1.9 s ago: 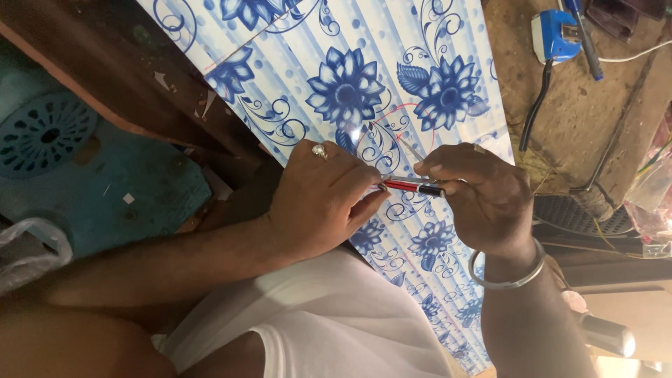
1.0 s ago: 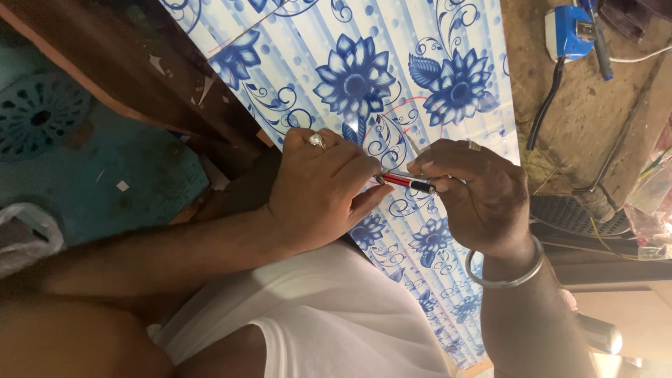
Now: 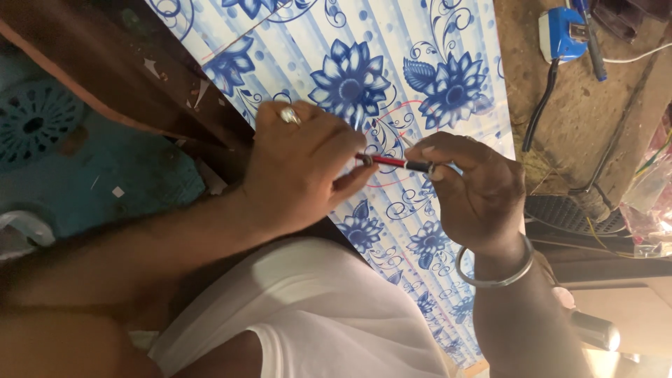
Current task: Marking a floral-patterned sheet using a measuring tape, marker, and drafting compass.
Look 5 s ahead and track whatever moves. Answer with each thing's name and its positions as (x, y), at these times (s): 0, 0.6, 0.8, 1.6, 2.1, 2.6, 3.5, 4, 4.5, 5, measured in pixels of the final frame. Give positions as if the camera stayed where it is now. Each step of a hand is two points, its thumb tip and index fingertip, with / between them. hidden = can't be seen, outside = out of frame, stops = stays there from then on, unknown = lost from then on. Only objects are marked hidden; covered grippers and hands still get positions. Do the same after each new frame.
drafting compass with red pencil: (399, 162) (405, 173) (404, 166) (439, 142) (430, 147) (410, 180) (426, 152) (410, 183) (422, 173) (425, 186)
left hand: (369, 170)/(356, 146) (371, 185)/(366, 165) (369, 177)/(364, 156) (421, 120)/(416, 104) (392, 130)/(424, 98) (376, 195)/(379, 168) (405, 135)/(395, 119) (367, 197)/(363, 184) (379, 135)/(404, 132) (411, 139)/(413, 155)
right hand: (433, 161)/(431, 146) (434, 165)/(429, 158) (432, 163)/(429, 152) (440, 164)/(462, 157) (434, 170)/(451, 167) (443, 180)/(437, 171) (430, 177)/(449, 167) (437, 175)/(433, 173) (457, 166)/(448, 155) (425, 194)/(433, 176)

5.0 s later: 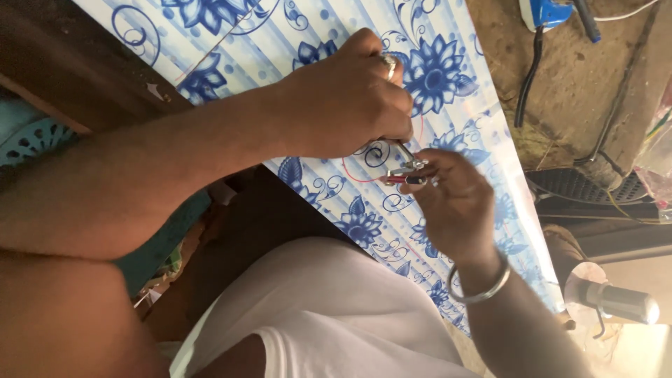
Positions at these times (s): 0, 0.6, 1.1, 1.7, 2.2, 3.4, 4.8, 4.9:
drafting compass with red pencil: (407, 170) (393, 175) (395, 174) (404, 176) (418, 168) (427, 142) (434, 144) (432, 152)
left hand: (385, 125)/(391, 141) (388, 146)/(372, 142) (387, 143)/(369, 141) (390, 133)/(377, 140) (385, 132)/(370, 136) (377, 137)/(366, 139) (375, 142)/(366, 143) (376, 143)/(366, 143)
right hand: (408, 178)/(415, 159) (349, 178)/(360, 166) (352, 181)/(362, 167) (378, 194)/(379, 177) (402, 182)/(402, 167) (434, 118)/(416, 108) (445, 112)/(428, 88) (437, 129)/(433, 102)

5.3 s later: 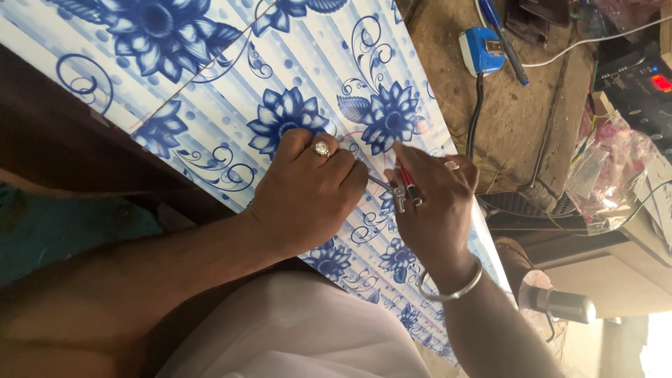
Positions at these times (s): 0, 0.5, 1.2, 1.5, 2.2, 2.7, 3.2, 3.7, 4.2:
drafting compass with red pencil: (402, 187) (376, 176) (376, 172) (395, 175) (385, 170) (382, 168) (362, 164) (351, 195) (342, 192)
left hand: (353, 183)/(345, 179) (345, 181)/(342, 181) (346, 180)/(346, 176) (346, 184)/(339, 187) (344, 183)/(337, 192) (344, 187)/(338, 192) (342, 187)/(336, 194) (337, 226)/(318, 201) (323, 209)/(301, 205)
right hand: (389, 171)/(398, 147) (341, 155)/(330, 138) (338, 147)/(328, 135) (384, 149)/(382, 126) (373, 142)/(368, 121) (359, 145)/(348, 120) (390, 187)/(402, 176) (374, 183)/(371, 180) (363, 186)/(362, 176)

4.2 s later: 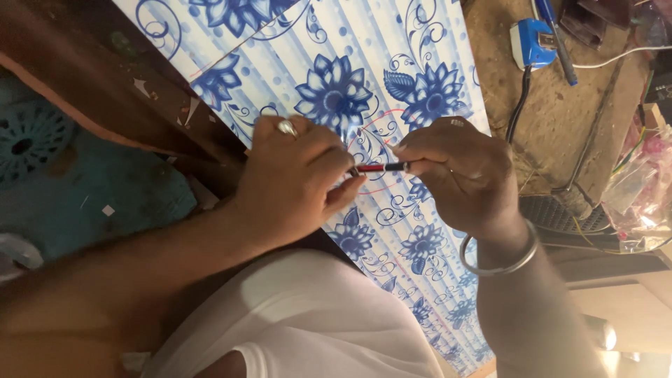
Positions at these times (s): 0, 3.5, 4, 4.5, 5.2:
black marker pen: (559, 43) hidden hidden hidden (453, 195)
left hand: (358, 183)/(337, 175) (269, 212)/(260, 200) (265, 205)/(253, 197) (208, 203)/(196, 189) (205, 212)/(203, 196)

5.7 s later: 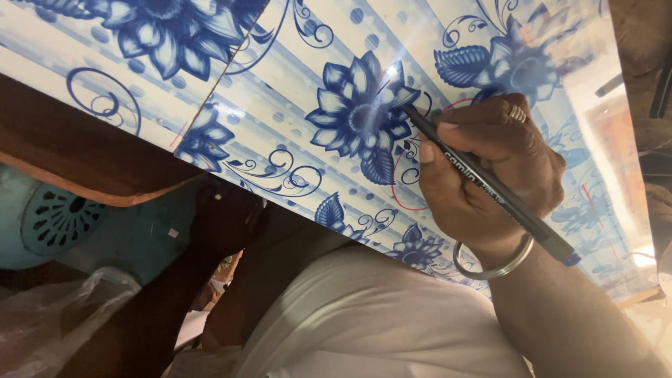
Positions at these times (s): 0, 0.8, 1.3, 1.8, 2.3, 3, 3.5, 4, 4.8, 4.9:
black marker pen: (488, 184) (485, 182) (565, 195) (536, 228) (529, 225) (532, 229) (622, 237) (572, 276) (488, 343) (475, 339)
left hand: (262, 212)/(256, 201) (261, 212)/(255, 200) (257, 216)/(247, 211) (250, 208)/(243, 190) (253, 207)/(244, 184) (246, 210)/(238, 195) (257, 207)/(252, 189) (258, 211)/(249, 195) outside/(502, 264) outside/(482, 254)
right hand: (418, 129)/(455, 127) (418, 122)/(454, 124) (502, 149)/(537, 140) (489, 188)/(515, 190) (481, 185)/(505, 190) (487, 184)/(509, 189) (602, 180)/(601, 165) unknown

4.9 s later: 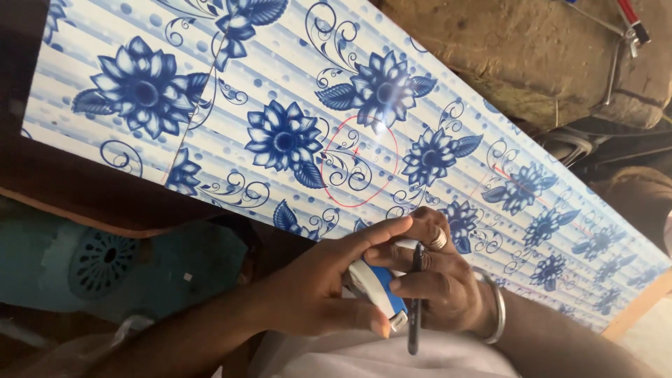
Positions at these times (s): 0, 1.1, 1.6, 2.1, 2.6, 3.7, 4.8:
black marker pen: (416, 297) (480, 233) (443, 192) (441, 184) (441, 179) (438, 176) (436, 173)
blue and white measuring tape: (377, 294) (185, 138) (199, 108) (297, 128) (241, 108) (252, 99) (264, 101)
left hand: (383, 332)/(401, 225) (215, 140)/(220, 128) (211, 111)/(207, 103) (325, 128)/(319, 123) (247, 125)/(229, 118) (258, 101)/(236, 105) (246, 86)/(237, 107)
right hand: (380, 299)/(396, 284) (434, 213)/(459, 206) (414, 172)/(431, 167) (407, 174)/(427, 164) (409, 170)/(422, 163) (409, 163)/(424, 163) (409, 157)/(424, 158)

